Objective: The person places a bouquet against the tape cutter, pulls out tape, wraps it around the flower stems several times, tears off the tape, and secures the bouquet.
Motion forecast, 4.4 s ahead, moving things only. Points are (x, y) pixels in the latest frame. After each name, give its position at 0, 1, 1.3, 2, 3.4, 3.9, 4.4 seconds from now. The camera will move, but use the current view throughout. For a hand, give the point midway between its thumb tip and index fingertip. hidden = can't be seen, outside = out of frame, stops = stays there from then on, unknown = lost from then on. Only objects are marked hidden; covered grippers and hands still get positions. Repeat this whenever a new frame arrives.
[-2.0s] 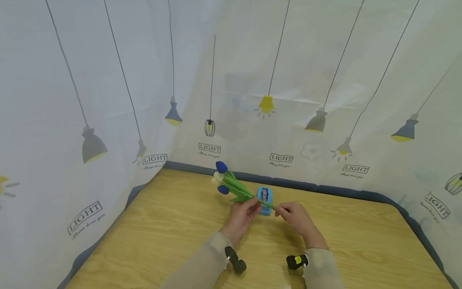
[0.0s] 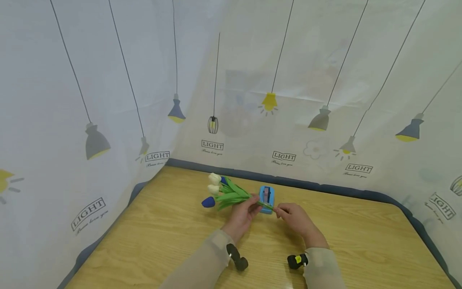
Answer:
blue and white tulip bouquet: (238, 196) (239, 196) (242, 192) (241, 200) (251, 179) (250, 173) (254, 168)
left hand: (258, 193) (258, 194) (256, 193) (257, 201) (262, 186) (261, 183) (262, 179)
right hand: (274, 210) (277, 212) (276, 211) (267, 206) (273, 197) (267, 198) (267, 201)

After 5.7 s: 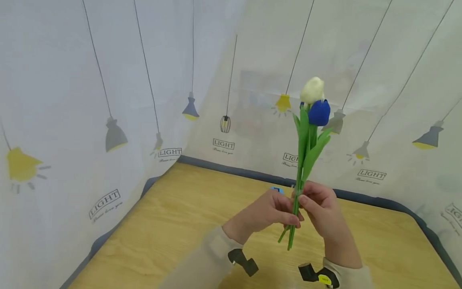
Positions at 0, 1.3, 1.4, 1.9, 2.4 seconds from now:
blue and white tulip bouquet: (305, 153) (314, 154) (320, 157) (292, 169) (234, 192)
left hand: (295, 214) (296, 210) (296, 213) (273, 211) (221, 223)
right hand: (294, 192) (301, 183) (303, 187) (305, 185) (309, 187)

